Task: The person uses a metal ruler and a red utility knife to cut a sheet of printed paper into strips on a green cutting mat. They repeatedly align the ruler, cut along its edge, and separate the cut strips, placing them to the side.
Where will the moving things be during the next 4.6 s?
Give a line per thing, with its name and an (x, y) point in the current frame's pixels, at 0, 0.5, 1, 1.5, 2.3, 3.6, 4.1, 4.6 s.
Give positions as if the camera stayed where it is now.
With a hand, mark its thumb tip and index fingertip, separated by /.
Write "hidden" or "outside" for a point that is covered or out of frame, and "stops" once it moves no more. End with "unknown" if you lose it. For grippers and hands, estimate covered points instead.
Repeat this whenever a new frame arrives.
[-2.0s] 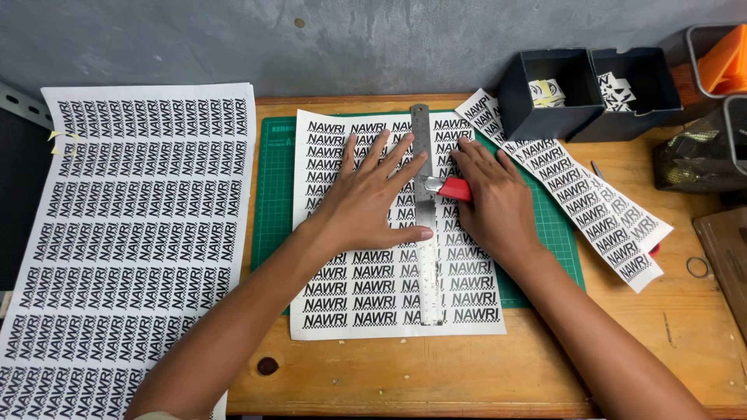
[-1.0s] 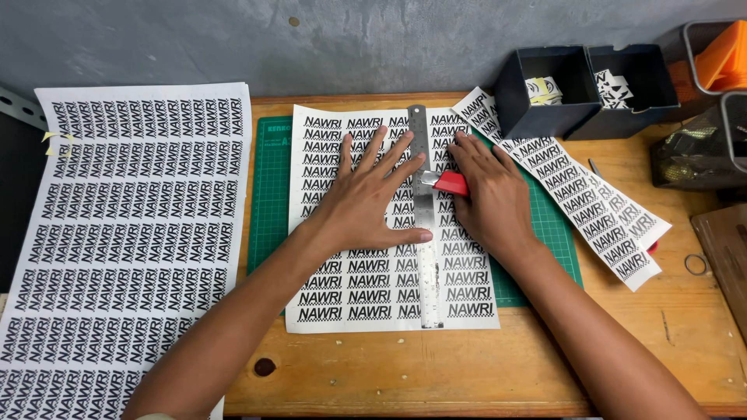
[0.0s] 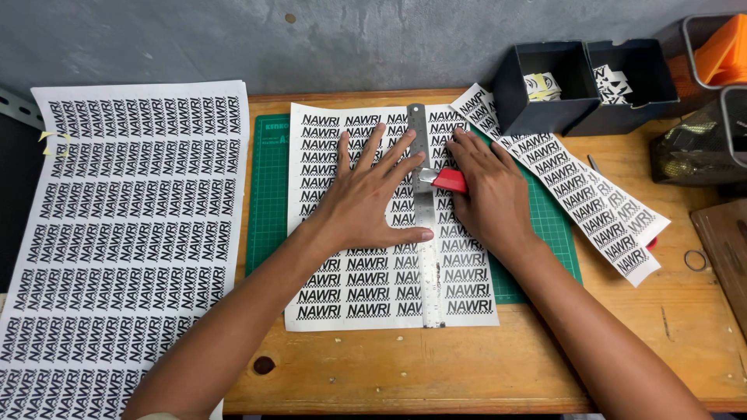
red utility knife: (454, 181) (478, 170) (452, 205) (450, 204) (449, 204) (446, 202) (472, 164) (478, 144)
left hand: (434, 239)/(421, 157) (435, 241)/(423, 158) (432, 241)/(423, 160) (433, 240)/(423, 159) (434, 240)/(422, 160) (428, 250)/(419, 163) (432, 255)/(420, 163) (432, 240)/(422, 161)
right hand: (456, 185)/(447, 144) (460, 171)/(454, 148) (434, 221)/(432, 174) (434, 222)/(431, 174) (435, 222)/(430, 174) (434, 223)/(430, 179) (465, 181)/(455, 186) (457, 171)/(464, 142)

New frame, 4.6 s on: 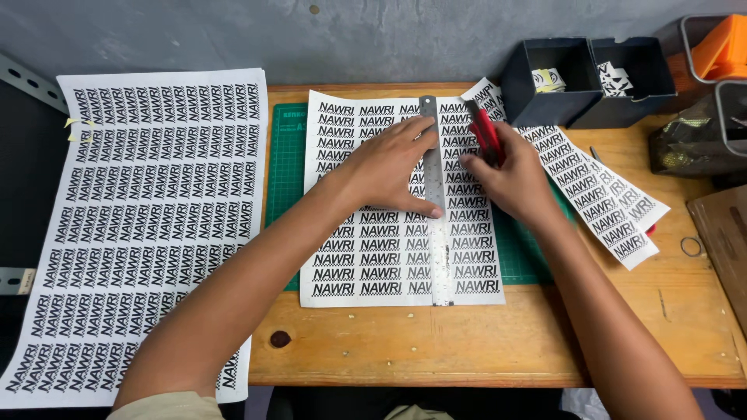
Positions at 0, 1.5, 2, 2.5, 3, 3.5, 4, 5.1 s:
red utility knife: (487, 133) (463, 154) stops
right hand: (466, 159)/(473, 131) (447, 204)/(459, 128) stops

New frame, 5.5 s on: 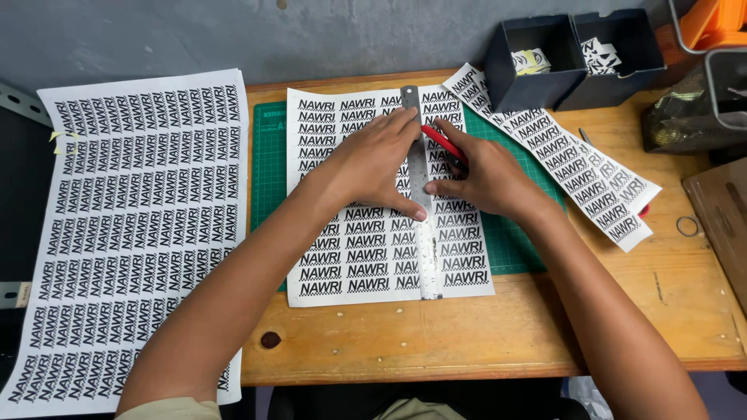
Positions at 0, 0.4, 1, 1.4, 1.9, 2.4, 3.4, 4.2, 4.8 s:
red utility knife: (445, 144) (447, 141) (436, 105) (433, 104) (428, 107) (424, 113) (425, 164) (427, 181) (430, 192)
left hand: (428, 227)/(416, 138) (424, 195)/(414, 131) (423, 199)/(412, 129) (424, 202)/(412, 131) (424, 197)/(413, 127) (422, 197)/(411, 130) (424, 198)/(415, 130) (419, 196)/(413, 153) (419, 199)/(412, 158)
right hand: (432, 193)/(438, 120) (431, 185)/(439, 118) (430, 120)/(437, 87) (428, 116)/(427, 88) (429, 120)/(426, 103) (424, 127)/(425, 115) (424, 187)/(428, 147) (427, 197)/(429, 164) (438, 219)/(435, 174)

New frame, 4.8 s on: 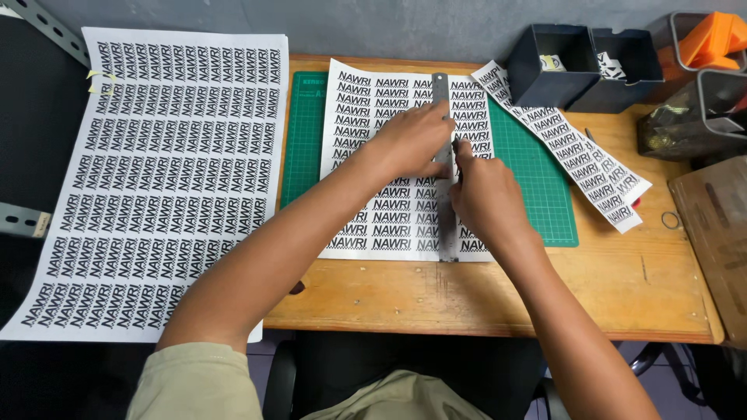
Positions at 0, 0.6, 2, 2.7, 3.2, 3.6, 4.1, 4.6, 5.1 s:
red utility knife: (458, 166) (460, 177) (469, 245) (471, 256) (469, 292) (469, 306) (456, 338) (482, 377) (542, 176)
left hand: (444, 173)/(442, 135) (444, 186)/(442, 148) (443, 216)/(442, 177) (442, 224)/(449, 190) (445, 231)/(448, 197) (443, 240)/(450, 203) (446, 258)/(455, 202) (443, 255)/(444, 209) (441, 210)/(450, 182)
right hand: (462, 190)/(463, 150) (463, 202)/(466, 160) (466, 251)/(467, 204) (469, 258)/(470, 213) (473, 288)/(468, 238) (471, 297)/(468, 247) (471, 325)/(471, 269) (481, 346)/(483, 282) (526, 185)/(546, 165)

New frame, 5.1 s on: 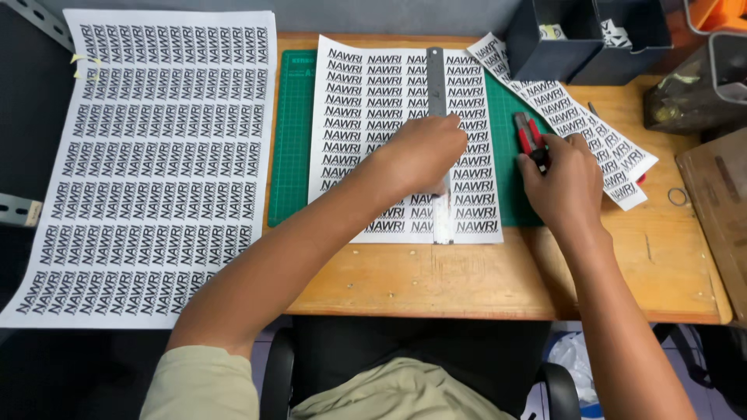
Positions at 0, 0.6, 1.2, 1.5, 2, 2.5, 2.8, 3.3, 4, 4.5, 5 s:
metal ruler: (439, 146) (439, 146) (439, 146) (439, 146) (439, 146) (439, 146) (439, 146) (438, 143) (438, 141) (438, 153) (440, 162)
red utility knife: (532, 144) (525, 41) (525, 41) (525, 41) (525, 41) (525, 41) (525, 41) (525, 41) (525, 41) hidden hidden
printed paper sheet: (404, 144) (404, 144) (404, 144) (404, 144) (404, 144) (404, 144) (404, 144) (384, 134) (382, 136) (379, 149) (380, 161)
printed paper strip: hidden hidden (475, 135) (474, 131) (472, 130) (472, 134) (473, 136) (470, 137) (475, 140) (472, 149) (475, 164)
left hand: (436, 189)/(445, 160) (438, 149)/(438, 135) (440, 158)/(440, 125) (454, 197)/(440, 132) (450, 215)/(439, 134) (453, 240)/(442, 131) (450, 240)/(442, 134) (463, 152)/(440, 87) (453, 131)/(437, 68) (450, 143)/(432, 82) (437, 138)/(434, 81)
right hand: (523, 161)/(544, 140) (475, 122)/(507, 82) (478, 132)/(492, 78) (460, 161)/(489, 79) (459, 163)/(486, 84) (459, 223)/(467, 232) (463, 223)/(469, 233) (476, 100)/(479, 118) (479, 104)/(482, 124) (479, 111)/(486, 134) (484, 106)/(486, 123)

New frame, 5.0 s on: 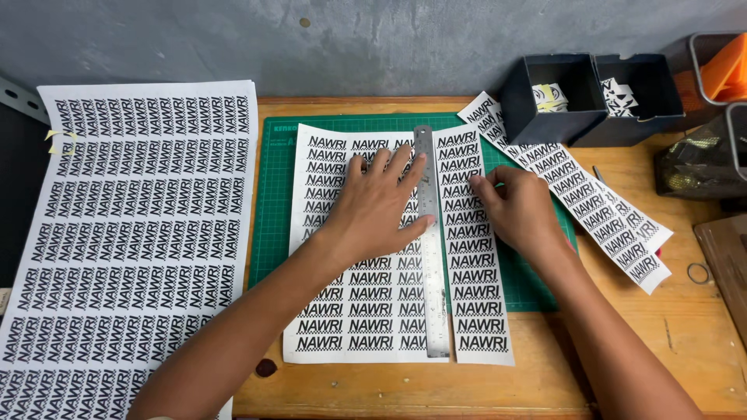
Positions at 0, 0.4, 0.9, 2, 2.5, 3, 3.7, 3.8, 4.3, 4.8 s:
red utility knife: hidden hidden (528, 207) (433, 154) (428, 163) (486, 158) (490, 152) (486, 153) (465, 156) (447, 163)
printed paper strip: (470, 245) (467, 246) (467, 246) (467, 246) (467, 246) (467, 246) (465, 227) (460, 208) (462, 249) (448, 250)
left hand: (428, 219)/(423, 158) (428, 219)/(421, 159) (437, 222)/(424, 152) (437, 223)/(420, 157) (435, 223)/(421, 158) (429, 223)/(418, 158) (430, 222)/(420, 157) (412, 215)/(420, 157) (432, 213)/(422, 140) (411, 171)/(405, 164)
right hand: (479, 177)/(482, 194) (503, 176)/(517, 176) (518, 187)/(542, 192) (449, 172)/(451, 137) (452, 183)/(452, 146) (490, 174)/(506, 149) (475, 164)/(498, 131) (472, 167)/(496, 134) (459, 174)/(479, 117) (439, 179)/(457, 125)

